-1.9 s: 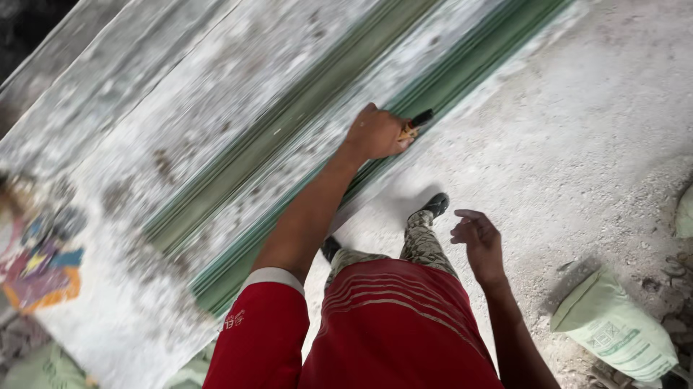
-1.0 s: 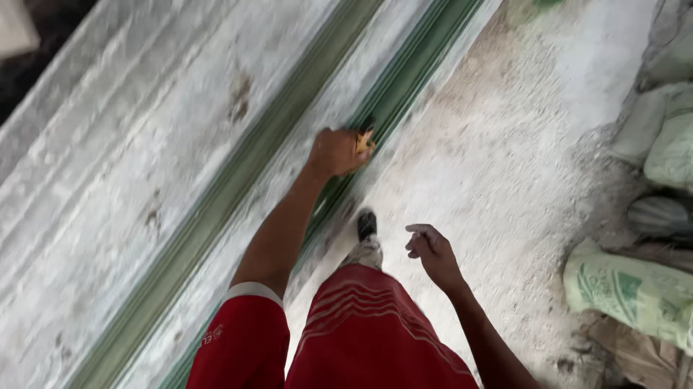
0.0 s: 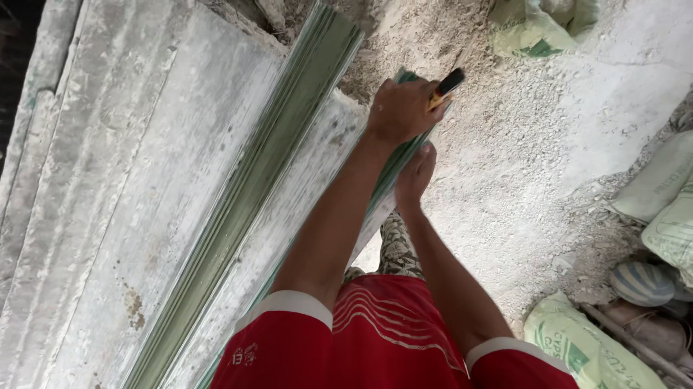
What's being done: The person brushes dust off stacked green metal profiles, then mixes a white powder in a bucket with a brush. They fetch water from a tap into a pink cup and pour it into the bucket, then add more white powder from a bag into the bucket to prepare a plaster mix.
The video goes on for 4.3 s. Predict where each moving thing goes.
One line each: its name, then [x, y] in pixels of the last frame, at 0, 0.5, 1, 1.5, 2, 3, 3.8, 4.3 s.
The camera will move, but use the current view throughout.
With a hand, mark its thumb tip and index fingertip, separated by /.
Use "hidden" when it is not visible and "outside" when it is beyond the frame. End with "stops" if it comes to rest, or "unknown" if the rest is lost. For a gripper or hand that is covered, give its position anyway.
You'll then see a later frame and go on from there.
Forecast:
wooden paintbrush with black-tipped handle: [436, 98] [383, 116] [271, 274] [191, 370] outside outside outside [216, 354]
left hand: [452, 103]/[435, 92] [391, 105]/[381, 90] [280, 278]/[259, 266] [193, 375]/[180, 368] outside outside outside [221, 350]/[229, 345]
right hand: [428, 137]/[419, 129] [435, 125]/[421, 130] [392, 127]/[427, 88] [219, 349]/[214, 327] outside outside outside [332, 388]/[329, 371]

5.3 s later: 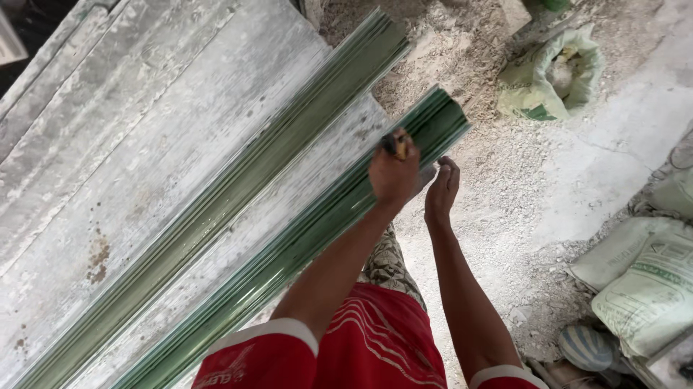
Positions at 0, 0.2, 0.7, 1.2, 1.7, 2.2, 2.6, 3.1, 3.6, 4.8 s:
wooden paintbrush with black-tipped handle: [398, 146] [450, 100] [367, 67] [204, 220] [81, 321] outside outside outside outside [193, 207]
left hand: [412, 136]/[402, 125] [470, 90]/[463, 73] [374, 71]/[367, 41] [211, 217]/[194, 205] [88, 319]/[66, 314] outside outside outside outside [201, 210]/[202, 208]
right hand: [451, 156]/[444, 145] [446, 148]/[436, 150] [460, 146]/[445, 148] [528, 128]/[512, 121] [197, 269]/[200, 257] [86, 361]/[93, 352] outside [99, 374]/[112, 348] [106, 378]/[129, 353] [277, 289]/[280, 274]

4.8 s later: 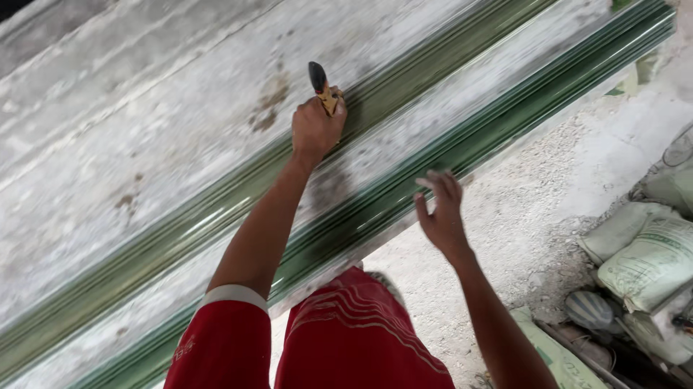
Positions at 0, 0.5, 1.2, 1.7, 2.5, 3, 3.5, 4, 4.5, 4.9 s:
wooden paintbrush with black-tipped handle: [327, 97] [474, 2] outside outside [125, 250] outside outside outside outside outside
left hand: [341, 101]/[331, 103] [461, 24]/[450, 20] outside outside [170, 216]/[157, 219] [8, 328]/[6, 333] outside outside outside outside
right hand: [417, 195]/[420, 181] [565, 46]/[581, 25] [539, 38]/[545, 36] [536, 27]/[563, 3] [277, 211]/[271, 197] [103, 304]/[100, 297] outside outside outside outside

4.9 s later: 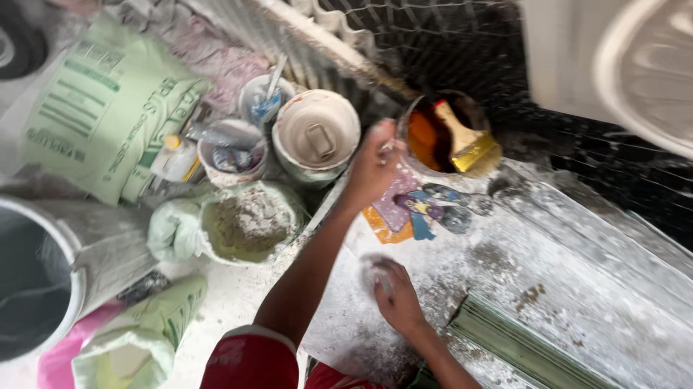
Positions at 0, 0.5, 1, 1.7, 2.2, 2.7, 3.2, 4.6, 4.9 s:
plaster-coated orange bucket: [316, 131] [316, 131] [283, 124] [331, 264] [359, 315] [364, 365] stops
black rectangular plastic scoop: [319, 140] [319, 140] [279, 130] [329, 260] [354, 269] [369, 307] [367, 297] [376, 294] [364, 277]
left hand: [400, 144]/[392, 121] [310, 157]/[299, 164] [257, 156]/[256, 154] [281, 300]/[281, 287] [337, 352]/[305, 326] [365, 331]/[331, 267] [374, 297]/[352, 269] [386, 320]/[352, 268] [377, 304]/[341, 265]
right hand: [379, 281]/[376, 267] [352, 274]/[353, 249] [336, 254]/[336, 227] [404, 258]/[408, 226] [351, 300]/[364, 283] [392, 314]/[394, 266] [396, 291]/[388, 269] [413, 278]/[368, 277] [395, 289]/[387, 273]

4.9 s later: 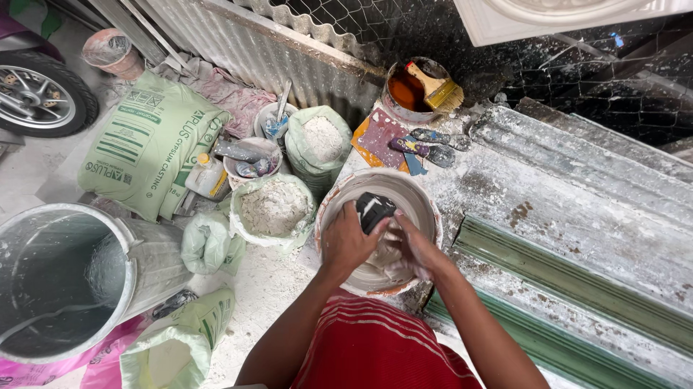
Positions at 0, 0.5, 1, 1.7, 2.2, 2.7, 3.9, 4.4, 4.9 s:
plaster-coated orange bucket: [379, 231] [379, 231] [379, 231] [379, 231] [379, 231] [381, 235] [424, 239] [388, 223] [365, 209]
black rectangular plastic scoop: [375, 213] [372, 225] [373, 220] [361, 225] [354, 207] [305, 220] [390, 134] [376, 136] [376, 136]
left hand: [387, 223]/[355, 204] [349, 194]/[369, 205] [380, 220]/[353, 185] [343, 216]/[362, 209] [364, 222]/[349, 187] [306, 216]/[297, 207] [393, 179]/[365, 145] [313, 207]/[329, 204] [320, 202]/[339, 201]
right hand: [400, 211]/[394, 216] [390, 229]/[399, 205] [389, 239]/[401, 229] [396, 235]/[394, 215] [402, 229]/[410, 206] [433, 253]/[451, 231] [470, 280]/[481, 253] [445, 229]/[419, 216] [416, 206]/[391, 202]

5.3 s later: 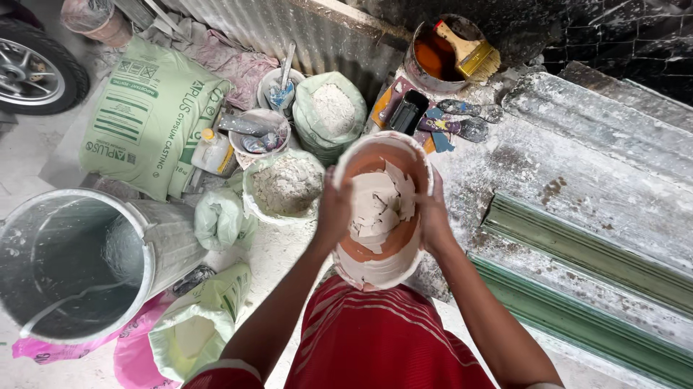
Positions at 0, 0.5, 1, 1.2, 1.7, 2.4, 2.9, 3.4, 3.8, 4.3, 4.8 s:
plaster-coated orange bucket: [381, 210] [380, 208] [382, 210] [384, 217] [375, 222] [385, 223] [383, 224] [381, 224] [417, 214] [454, 240] [292, 238]
left hand: [350, 182]/[338, 168] [343, 212]/[331, 175] [377, 193]/[366, 161] [345, 194]/[341, 168] [326, 180]/[330, 185] [331, 218]/[323, 198] [343, 192]/[331, 175] [309, 202]/[323, 189] [334, 212]/[344, 203] [366, 218]/[378, 205] [239, 261]/[256, 239]
right hand: [416, 195]/[428, 164] [432, 179]/[430, 155] [435, 172]/[429, 155] [428, 169]/[421, 160] [423, 207]/[426, 182] [398, 199]/[416, 160] [432, 201]/[433, 191] [446, 199]/[435, 190] [441, 235]/[421, 228] [454, 215]/[430, 212] [349, 186]/[328, 191]

